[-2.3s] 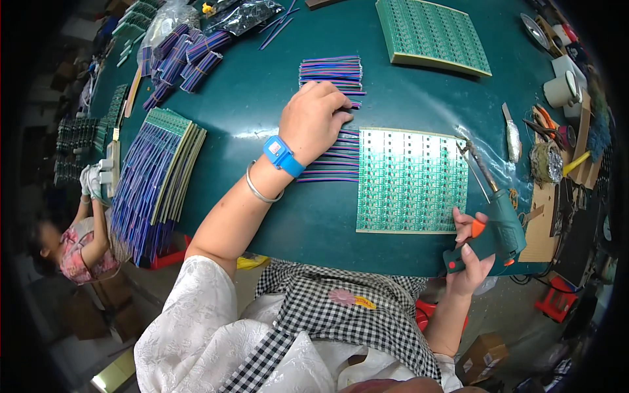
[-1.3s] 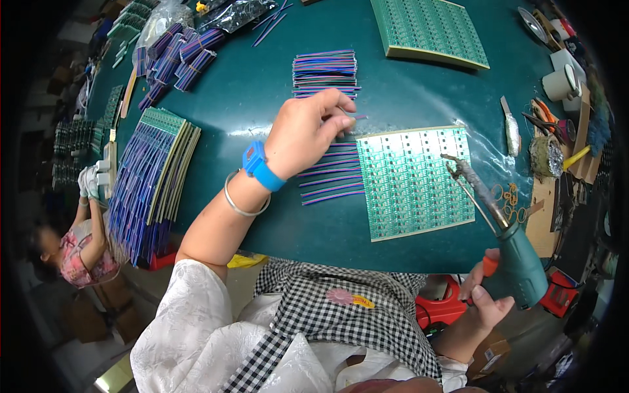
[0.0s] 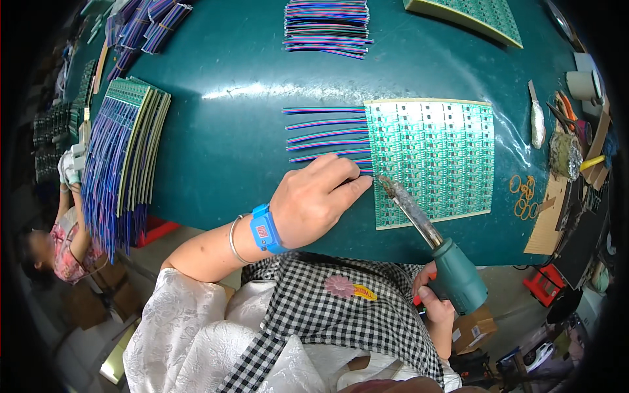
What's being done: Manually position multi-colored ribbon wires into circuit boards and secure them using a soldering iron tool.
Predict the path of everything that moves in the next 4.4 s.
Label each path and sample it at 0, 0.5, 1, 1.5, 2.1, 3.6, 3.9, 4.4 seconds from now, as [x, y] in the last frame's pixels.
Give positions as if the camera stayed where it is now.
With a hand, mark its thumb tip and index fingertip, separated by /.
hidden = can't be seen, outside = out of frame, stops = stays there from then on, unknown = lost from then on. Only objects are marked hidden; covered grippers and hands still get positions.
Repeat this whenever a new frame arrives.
green soldering gun with orange trigger: [454, 269] [473, 265] [460, 264] [464, 267] [469, 267] [485, 263] stops
multi-colored ribbon wire: [358, 176] [359, 176] [359, 176] [359, 176] [360, 176] [333, 185] stops
left hand: [346, 189]/[365, 180] [346, 191]/[365, 181] [343, 193]/[363, 182] [343, 192]/[365, 182] [347, 194]/[365, 180] [341, 66]/[338, 61] [339, 56]/[330, 50] [349, 69]/[345, 64]
right hand: [414, 290]/[424, 277] [431, 293]/[439, 260] [421, 292]/[428, 269] [422, 296]/[431, 264] [428, 293]/[436, 264] [445, 289]/[458, 250] stops

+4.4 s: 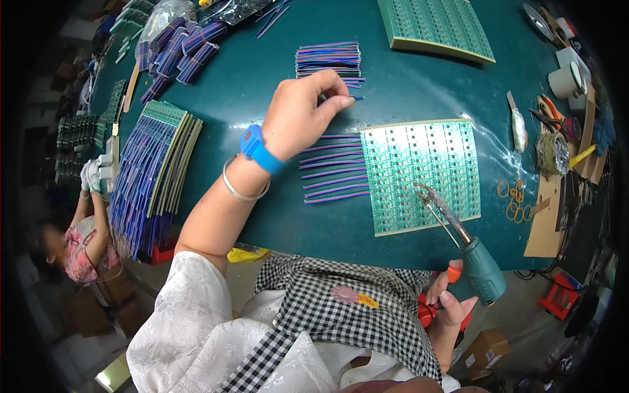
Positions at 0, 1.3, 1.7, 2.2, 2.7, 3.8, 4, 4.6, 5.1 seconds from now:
green soldering gun with orange trigger: [481, 266] [458, 278] [456, 275] [460, 274] [465, 273] [463, 278] [470, 276] [565, 287] [554, 256]
multi-colored ribbon wire: [344, 97] [358, 199] [360, 199] [360, 198] [360, 198] [362, 199] [362, 199] [346, 192] [327, 198]
left hand: [346, 103]/[343, 99] [346, 214]/[366, 201] [345, 216]/[364, 202] [346, 214]/[366, 201] [350, 218]/[363, 201] [349, 216]/[365, 202] [347, 217]/[365, 202] [337, 207]/[354, 200] [335, 121]/[333, 116]
right hand: [442, 294]/[455, 257] [422, 304]/[429, 273] [420, 300]/[427, 280] [424, 300]/[431, 276] [426, 301]/[433, 276] [424, 304]/[432, 278] [431, 301]/[441, 267] [533, 294]/[552, 262] [525, 260]/[537, 237]

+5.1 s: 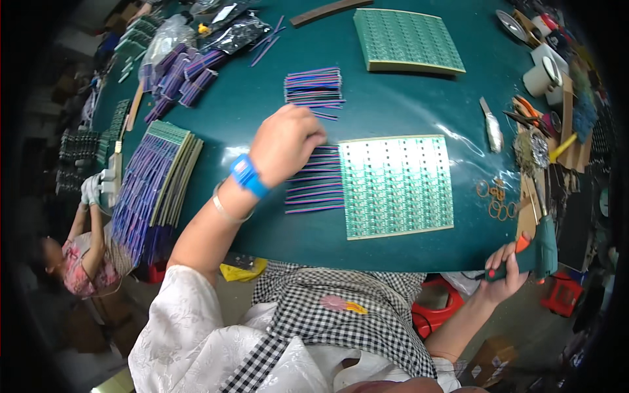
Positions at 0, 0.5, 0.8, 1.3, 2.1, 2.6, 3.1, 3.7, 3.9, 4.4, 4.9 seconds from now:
green soldering gun with orange trigger: [544, 244] [514, 257] [491, 270] [451, 281] [442, 276] [440, 275] [446, 274] [448, 275] [445, 276] stops
multi-colored ribbon wire: hidden [327, 115] [344, 193] [334, 213] [336, 214] stops
left hand: [319, 139]/[318, 136] [329, 118]/[327, 113] [340, 196]/[346, 185] [330, 223]/[344, 213] stops
right hand: [513, 253]/[524, 229] [477, 278]/[491, 248] [452, 297]/[466, 260] [415, 312]/[422, 278] [408, 306]/[414, 277] [405, 303]/[413, 284] [412, 305]/[418, 275] [411, 304]/[417, 278] [410, 306]/[417, 274] [407, 308]/[412, 285] [408, 310]/[415, 283]

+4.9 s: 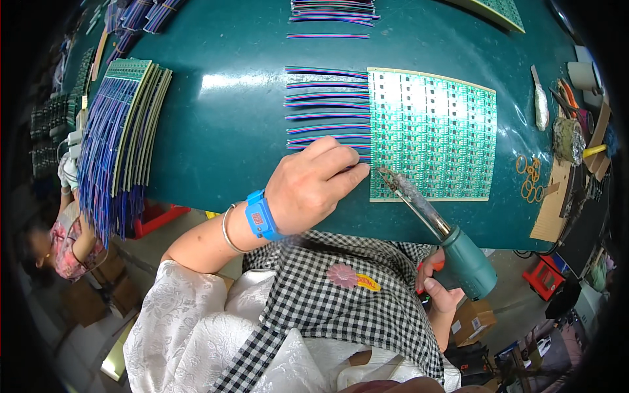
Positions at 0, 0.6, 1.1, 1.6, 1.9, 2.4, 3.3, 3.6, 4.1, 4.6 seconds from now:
green soldering gun with orange trigger: [465, 256] [477, 255] [569, 270] [560, 243] [544, 253] [487, 264] [455, 256] [472, 258] [459, 259] [471, 259]
multi-colored ribbon wire: [358, 163] [358, 163] [348, 161] [328, 166] [328, 166] hidden hidden hidden hidden hidden
multi-colored ribbon wire: [328, 35] [328, 35] [328, 35] [328, 35] [347, 42] [348, 173] [352, 173] [354, 172] stops
left hand: [341, 180]/[365, 168] [340, 182]/[364, 168] [343, 174]/[366, 169] [325, 47]/[325, 42] [341, 39]/[332, 33] [342, 188]/[360, 180] stops
right hand: [422, 285]/[433, 254] [434, 281]/[444, 247] [535, 276]/[555, 239] [531, 240]/[545, 219] [508, 259]/[525, 230] [447, 292]/[458, 251] [417, 281]/[423, 257] [429, 285]/[438, 255] [420, 285]/[426, 264] [426, 285]/[439, 264]

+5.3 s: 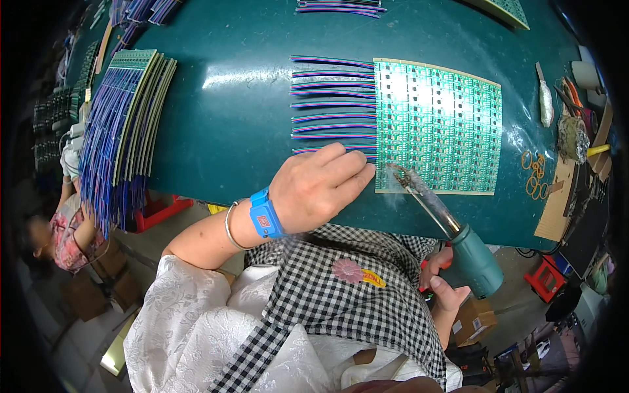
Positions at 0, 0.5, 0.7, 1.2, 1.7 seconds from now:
right hand: [429, 283]/[435, 259] [424, 282]/[432, 260] [426, 283]/[434, 263] [425, 281]/[434, 246] [426, 280]/[434, 246]

